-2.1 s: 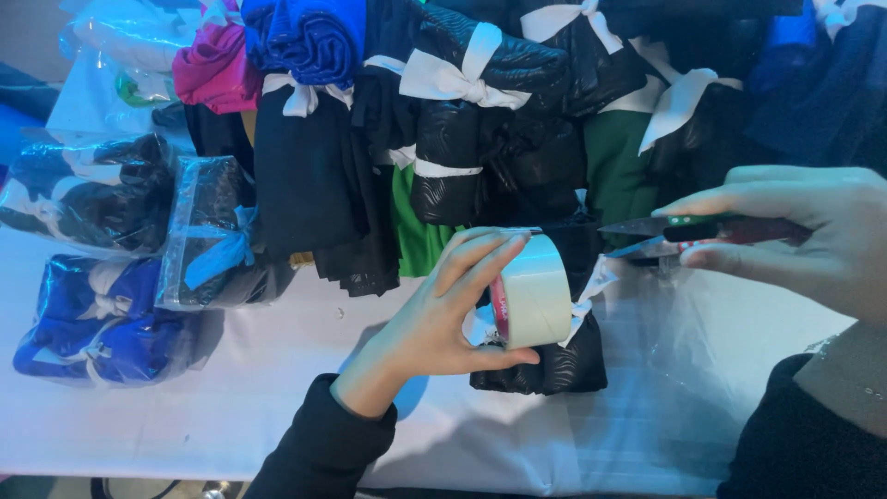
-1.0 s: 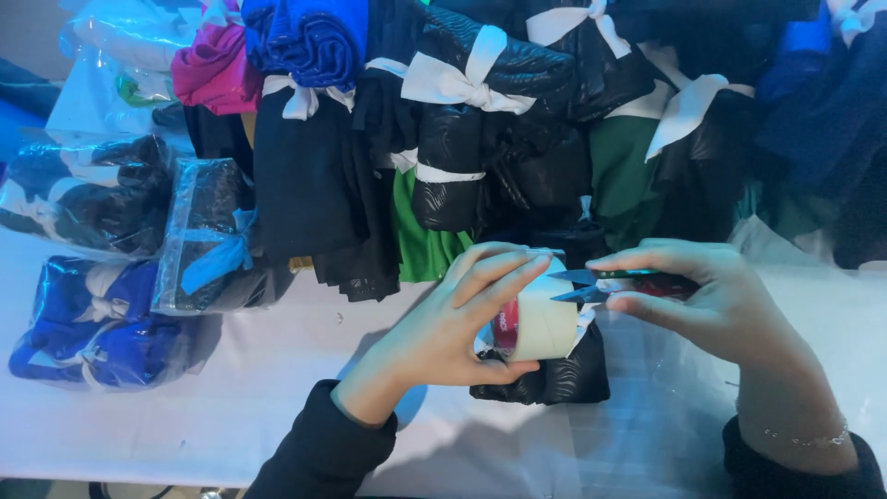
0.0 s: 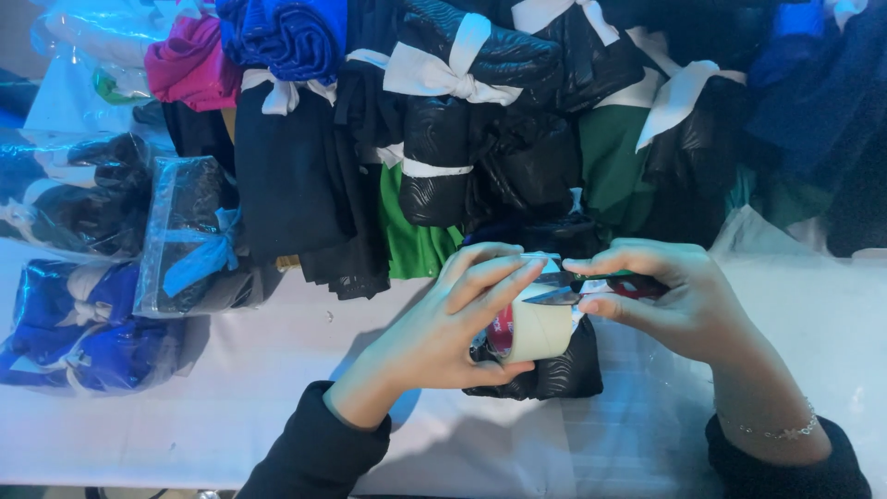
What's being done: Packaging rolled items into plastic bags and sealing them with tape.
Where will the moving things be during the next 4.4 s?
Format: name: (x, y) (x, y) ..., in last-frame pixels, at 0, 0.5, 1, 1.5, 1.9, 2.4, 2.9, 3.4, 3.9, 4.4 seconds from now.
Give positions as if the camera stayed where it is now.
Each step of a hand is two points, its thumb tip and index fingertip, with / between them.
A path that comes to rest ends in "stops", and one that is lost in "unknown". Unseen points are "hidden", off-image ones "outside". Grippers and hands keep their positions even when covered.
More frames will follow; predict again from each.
thread snips with red and black handle: (599, 288) (599, 289) (599, 290) (598, 292) (600, 292) (601, 293) (601, 294) (609, 294) (621, 237) hidden
left hand: (536, 366)/(540, 269) (536, 367)/(540, 267) (537, 372)/(539, 267) (536, 373)/(541, 272) (536, 374)/(542, 270) (536, 372)/(541, 272) (538, 373)/(542, 273) (538, 372)/(544, 277) (538, 370)/(534, 270) (542, 376)/(555, 290)
right hand: (588, 311)/(573, 267) (589, 313)/(575, 267) (590, 314)/(573, 269) (587, 315)/(569, 272) (587, 315)/(570, 274) (581, 317)/(572, 277) (584, 321)/(574, 276) (586, 318)/(579, 282) (621, 254)/(610, 220) (582, 303)/(562, 286)

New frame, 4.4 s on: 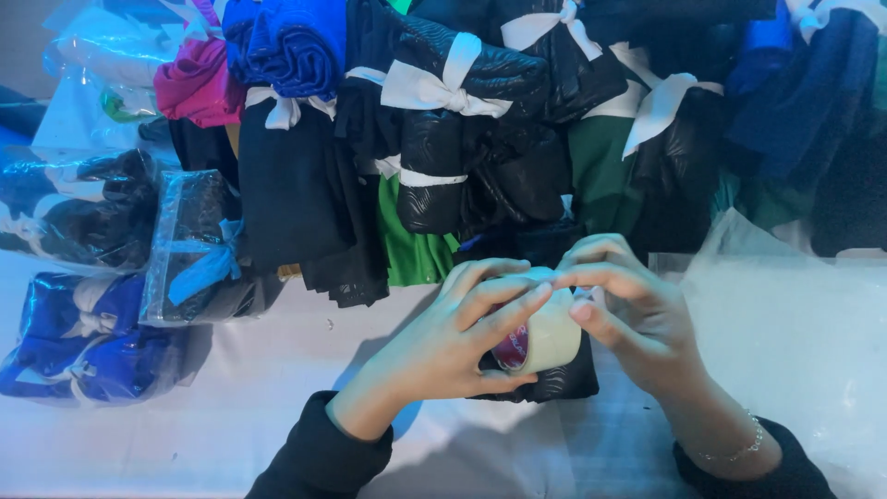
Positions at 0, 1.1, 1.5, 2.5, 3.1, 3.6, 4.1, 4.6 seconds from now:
roll of clear tape with red core: (538, 322) (541, 336) (538, 331) (517, 284) stops
left hand: (539, 376)/(548, 290) (539, 383)/(571, 332) (537, 390)/(553, 322) (538, 332)/(506, 259) (538, 328)/(503, 273) (536, 327)/(501, 270) (531, 324)/(497, 311) (533, 326)/(496, 325)
right hand: (574, 303)/(555, 288) (594, 307)/(581, 294) (647, 262)/(641, 253) (562, 306)/(563, 303) (522, 325)/(526, 317) (518, 320)/(527, 313) (518, 315)/(522, 312) (521, 319)/(522, 318)

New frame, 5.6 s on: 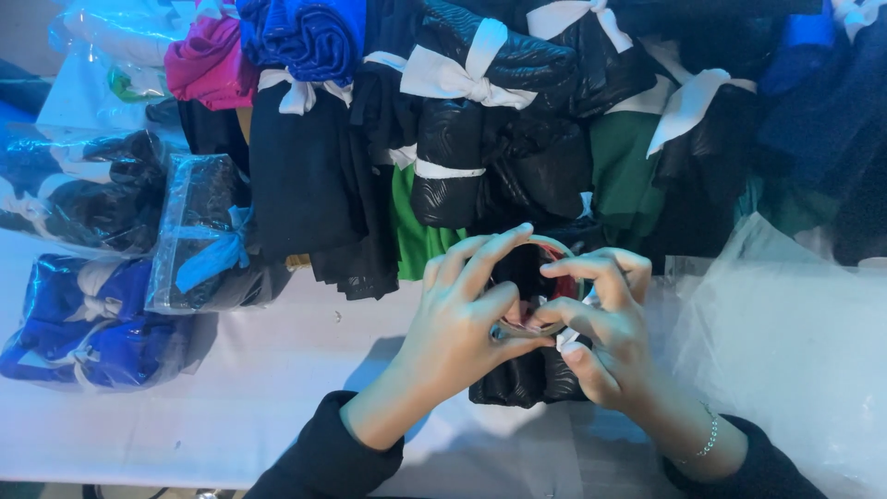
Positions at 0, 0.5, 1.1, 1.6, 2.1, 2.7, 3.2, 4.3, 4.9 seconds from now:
roll of clear tape with red core: (534, 284) (533, 277) (530, 275) (530, 270) (530, 269) (514, 266) (509, 265) (509, 270) (514, 276)
left hand: (552, 334)/(501, 321) (550, 308)/(533, 321) (557, 324)/(526, 318) (518, 331)/(458, 214) (529, 329)/(477, 211) (528, 341)/(469, 201) (534, 329)/(453, 209) (555, 326)/(457, 221) (558, 330)/(463, 234)
right hand: (572, 340)/(534, 321) (586, 402)/(547, 323) (685, 323)/(689, 281) (547, 335)/(588, 236) (518, 329)/(574, 273) (544, 311)/(570, 291) (547, 288)/(565, 285) (558, 280)/(565, 269) (581, 265)/(571, 281)

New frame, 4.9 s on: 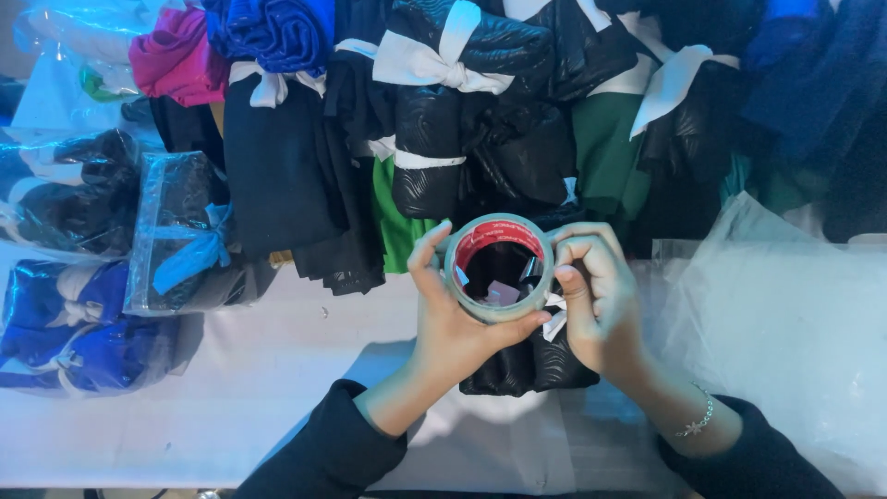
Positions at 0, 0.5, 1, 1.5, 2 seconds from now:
left hand: (545, 321)/(446, 227) (540, 320)/(440, 224) (546, 328)/(452, 230) (523, 310)/(449, 212) (496, 308)/(461, 213)
right hand: (566, 254)/(557, 271) (544, 273)/(550, 261) (572, 256)/(564, 272) (590, 249)/(581, 265) (603, 244)/(596, 247)

